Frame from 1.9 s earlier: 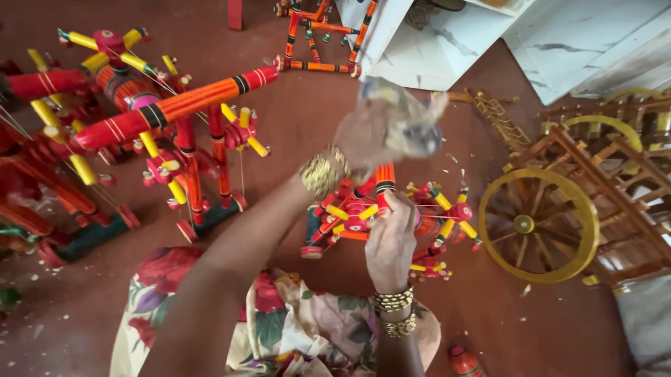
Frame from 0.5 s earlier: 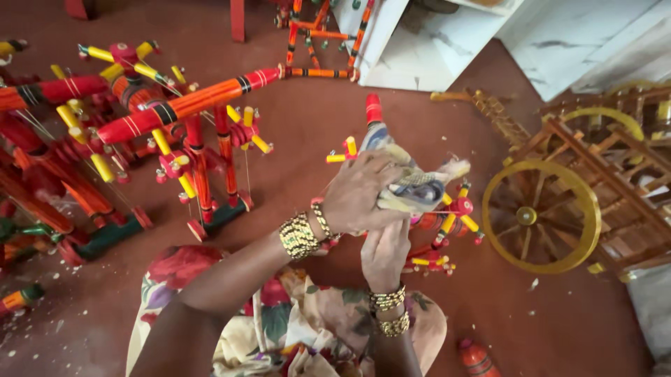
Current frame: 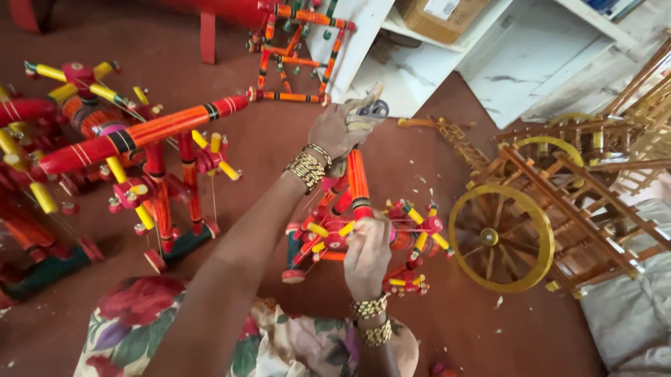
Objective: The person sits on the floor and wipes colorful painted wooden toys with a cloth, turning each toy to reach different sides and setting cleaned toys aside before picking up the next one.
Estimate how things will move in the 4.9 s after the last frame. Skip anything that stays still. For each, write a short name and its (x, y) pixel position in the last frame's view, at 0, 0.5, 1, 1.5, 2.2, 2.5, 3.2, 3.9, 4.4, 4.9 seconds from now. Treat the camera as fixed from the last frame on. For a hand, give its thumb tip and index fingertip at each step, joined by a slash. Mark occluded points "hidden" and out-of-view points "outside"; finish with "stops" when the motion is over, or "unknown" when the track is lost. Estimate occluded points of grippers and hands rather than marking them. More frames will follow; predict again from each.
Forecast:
cream cloth with blue stripes: (364, 113) (317, 200) (286, 187) (257, 228) (255, 218) (234, 214) (281, 186) (273, 247) (299, 256) (364, 244)
red-orange wooden toy walker with yellow spinners: (362, 222) (362, 222) (355, 206) (348, 207) (338, 200) (345, 201) (361, 193) (361, 212) (370, 214) (370, 214)
left hand: (368, 134)/(359, 101) (326, 203)/(327, 188) (293, 217)/(294, 191) (259, 217)/(260, 212) (264, 232)/(260, 210) (245, 206)/(232, 195) (297, 212)/(310, 189) (279, 267)/(273, 242) (309, 268)/(309, 245) (386, 194)/(383, 174)
right hand: (361, 233)/(359, 227) (351, 221)/(360, 209) (316, 165)/(317, 148) (318, 166)/(318, 152) (304, 154)/(299, 142) (314, 169)/(309, 159) (334, 160)/(332, 151) (345, 184)/(347, 176) (289, 289)/(311, 252) (364, 232)/(377, 211)

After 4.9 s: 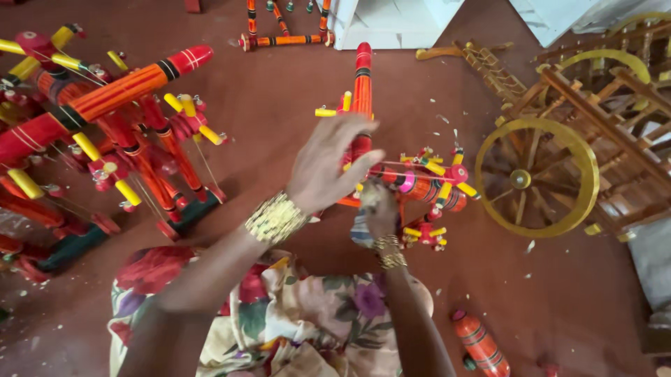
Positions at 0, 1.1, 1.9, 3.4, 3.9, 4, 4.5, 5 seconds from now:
cream cloth with blue stripes: (367, 215) (324, 215) (323, 202) (329, 244) (344, 180) (333, 156) (260, 93) (248, 102)
red-orange wooden toy walker with yellow spinners: (383, 173) (348, 176) (351, 164) (350, 172) (327, 162) (328, 166) (316, 174) (321, 180)
left hand: (369, 161)/(363, 132) (328, 154)/(350, 136) (357, 128)/(351, 111) (322, 125)/(297, 76) (309, 120)/(267, 69) (310, 119)/(277, 70) (273, 140)/(266, 87) (291, 196)/(260, 149)
right hand: (367, 201)/(380, 174) (317, 222)/(301, 200) (292, 197)/(297, 168) (334, 243)/(346, 214) (353, 191)/(374, 157) (344, 165)/(348, 132) (254, 75)/(260, 46) (239, 114)/(238, 58)

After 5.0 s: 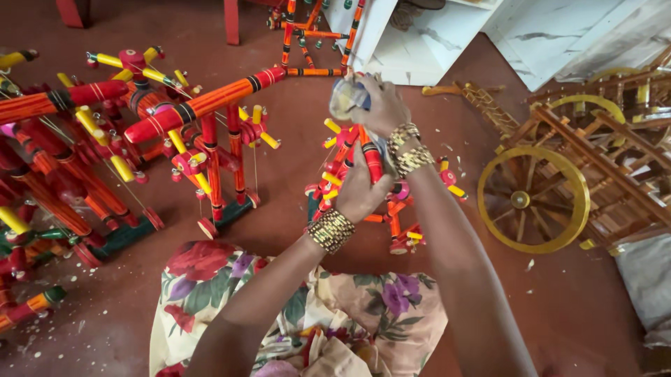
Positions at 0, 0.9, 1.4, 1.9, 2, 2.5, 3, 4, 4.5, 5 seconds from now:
cream cloth with blue stripes: (356, 107) (339, 119) (331, 63) (351, 122) (371, 144) (463, 210) (443, 211) (451, 209) (419, 232) (393, 221)
red-orange wooden toy walker with yellow spinners: (375, 183) (363, 166) (354, 156) (366, 171) (372, 174) (382, 172) (375, 162) (370, 156) (351, 140) (363, 149)
left hand: (389, 178)/(357, 144) (373, 150)/(361, 143) (365, 142)/(357, 141) (372, 155)/(365, 147) (377, 155)/(373, 153) (361, 131)/(358, 133) (352, 103)/(345, 102) (351, 178)/(349, 166) (388, 178)/(382, 150) (366, 193)/(345, 170)
right hand: (348, 116)/(354, 74) (335, 131)/(333, 99) (324, 65)/(330, 39) (347, 131)/(351, 100) (370, 142)/(370, 108) (451, 186)/(468, 167) (426, 193)/(439, 174) (436, 187)/(445, 175) (408, 210)/(411, 200) (391, 204)/(401, 187)

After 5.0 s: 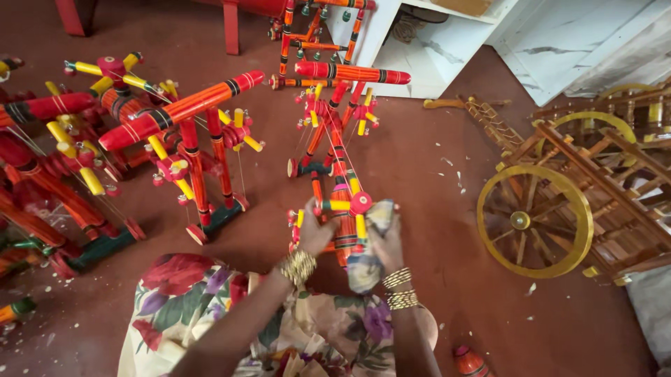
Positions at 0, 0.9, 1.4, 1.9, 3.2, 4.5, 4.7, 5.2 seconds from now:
cream cloth with blue stripes: (371, 246) (378, 288) (392, 206) (362, 185) (364, 252) (343, 256) (337, 248) (329, 260)
red-orange wooden toy walker with yellow spinners: (339, 168) (340, 160) (342, 145) (338, 152) (353, 148) (362, 152) (361, 148) (346, 161)
left hand: (340, 215)/(321, 189) (362, 229)/(348, 189) (361, 217)/(346, 186) (362, 223)/(344, 194) (364, 202)/(346, 165) (341, 209)/(326, 166) (338, 207)/(327, 166) (335, 212)/(322, 166)
right hand: (369, 227)/(382, 209) (380, 269)/(379, 253) (372, 193)/(357, 181) (348, 181)/(339, 173) (363, 227)/(368, 217) (333, 239)/(330, 228) (333, 228)/(343, 217) (316, 272)/(323, 251)

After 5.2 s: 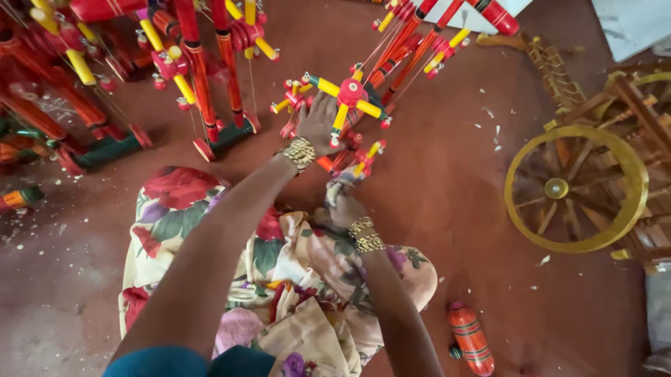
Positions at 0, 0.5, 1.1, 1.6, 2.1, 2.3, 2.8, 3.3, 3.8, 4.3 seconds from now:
cream cloth with blue stripes: (337, 199) (406, 188) (243, 168) (285, 163) (198, 113) (242, 100) (247, 99) (351, 107) (345, 99) (356, 121)
red-orange wooden toy walker with yellow spinners: (372, 82) (338, 85) (326, 63) (333, 62) (312, 65) (329, 68) (342, 89) (350, 78) (345, 72) (347, 90)
left hand: (350, 147)/(342, 89) (333, 151)/(321, 103) (232, 158)/(249, 152) (294, 179)/(291, 151) (199, 116)/(212, 105) (256, 103)/(256, 85) (261, 107)/(257, 96) (340, 119)/(362, 88) (354, 101)/(369, 80) (366, 128)/(377, 100)
right hand: (321, 209)/(332, 189) (419, 185)/(439, 167) (285, 142)/(291, 116) (291, 99)/(306, 101) (319, 134)/(329, 128) (294, 146)/(334, 133) (350, 181)/(367, 146) (366, 169)/(394, 140) (362, 158)/(389, 140) (365, 177)/(396, 152)

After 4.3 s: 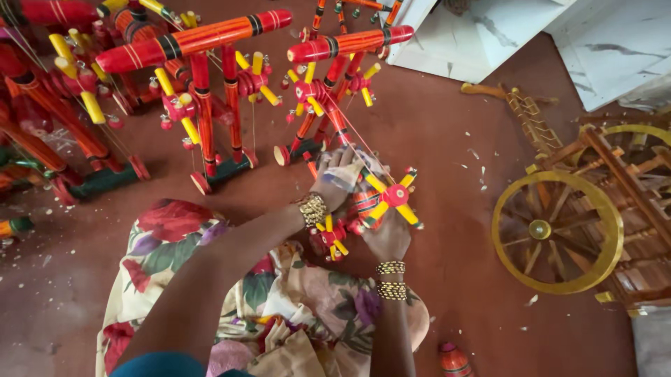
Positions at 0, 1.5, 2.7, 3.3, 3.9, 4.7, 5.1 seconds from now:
cream cloth with blue stripes: (351, 171) (315, 168) (314, 176) (295, 188) (228, 196) (240, 182) (224, 171)
red-orange wooden toy walker with yellow spinners: (344, 141) (338, 143) (333, 136) (350, 139) (351, 117) (366, 141) (351, 121)
left hand: (361, 178)/(372, 152) (318, 173)/(321, 163) (306, 188)/(305, 172) (289, 187)/(276, 181) (226, 192)/(227, 175) (235, 182)/(223, 168) (224, 158)/(201, 129)
right hand: (359, 223)/(389, 199) (344, 209)/(376, 185) (344, 213)/(371, 187) (344, 216)/(383, 196) (345, 190)/(381, 177) (361, 216)/(397, 196) (350, 192)/(383, 168)

